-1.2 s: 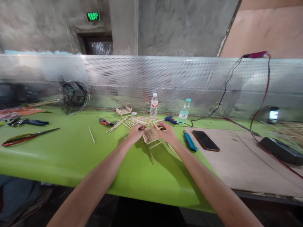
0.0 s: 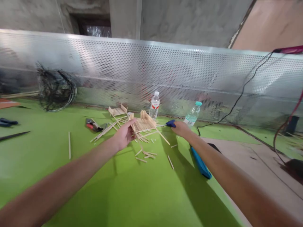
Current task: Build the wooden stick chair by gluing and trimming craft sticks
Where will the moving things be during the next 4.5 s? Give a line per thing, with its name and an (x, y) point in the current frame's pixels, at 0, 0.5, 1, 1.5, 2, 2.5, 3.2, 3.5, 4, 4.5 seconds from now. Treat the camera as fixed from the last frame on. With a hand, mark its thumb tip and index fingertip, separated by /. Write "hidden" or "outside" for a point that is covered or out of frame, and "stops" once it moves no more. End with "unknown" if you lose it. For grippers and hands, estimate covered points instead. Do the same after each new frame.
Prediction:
wooden stick chair with long legs: (143, 125) (136, 130) (140, 134) (133, 130) (132, 130) (134, 132) (134, 135) stops
left hand: (135, 119)/(139, 122) (128, 125)/(134, 128) (132, 125)/(138, 127) (126, 122)/(131, 123) (126, 123)/(129, 124) (126, 125)/(131, 128) (126, 128)/(133, 131) (126, 128)/(132, 131) (130, 129)/(133, 131) (126, 130)/(131, 133)
right hand: (170, 127)/(171, 124) (170, 126)/(170, 122) (151, 127)/(151, 131) (150, 144)/(146, 145) (160, 131)/(157, 133) (154, 143)/(151, 137) (155, 143)/(150, 144) (160, 136)/(155, 135) (159, 135)/(154, 135) (161, 137)/(156, 138)

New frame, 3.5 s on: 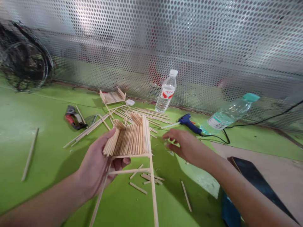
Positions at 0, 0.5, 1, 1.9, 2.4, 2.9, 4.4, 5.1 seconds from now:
left hand: (116, 134)/(127, 136) (122, 137)/(128, 137) (117, 136)/(126, 138) (117, 137)/(126, 138) (119, 137)/(128, 140) (119, 137)/(128, 140) (119, 137)/(128, 140) (121, 139)/(129, 141)
right hand: (170, 144)/(163, 142) (169, 143)/(161, 141) (171, 145)/(163, 146) (173, 140)/(167, 140) (169, 143)/(169, 146) (170, 145)/(164, 143) unknown

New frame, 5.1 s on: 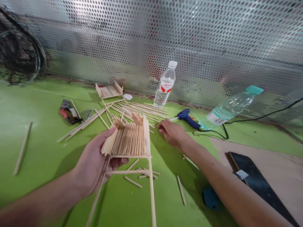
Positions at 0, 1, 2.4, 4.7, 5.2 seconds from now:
wooden stick chair with long legs: (129, 142) (131, 142) (131, 141) hidden (151, 176)
right hand: (161, 130)/(159, 129) (162, 128)/(160, 129) (168, 135)/(164, 137) unknown

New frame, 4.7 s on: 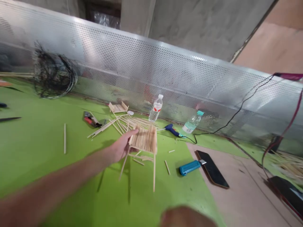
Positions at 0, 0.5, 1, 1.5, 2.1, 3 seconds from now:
wooden stick chair with long legs: hidden (152, 152) (150, 149) (148, 147) (149, 149) (150, 151)
dark blue hot glue gun: (171, 129) (170, 128) (173, 126) (189, 129) (170, 135) (161, 141)

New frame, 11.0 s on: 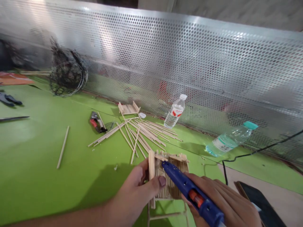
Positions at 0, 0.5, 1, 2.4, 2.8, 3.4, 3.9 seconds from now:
wooden stick chair with long legs: (168, 183) (166, 181) (159, 170) outside outside outside outside
dark blue hot glue gun: hidden (194, 187) (228, 135) (189, 144) stops
short wooden stick piece: hidden hidden hidden (171, 178) (191, 175) (187, 194) (180, 220)
left hand: (165, 174)/(158, 164) (162, 173)/(158, 163) (149, 157)/(144, 157) outside outside (153, 219)/(157, 217) (165, 212)/(175, 199)

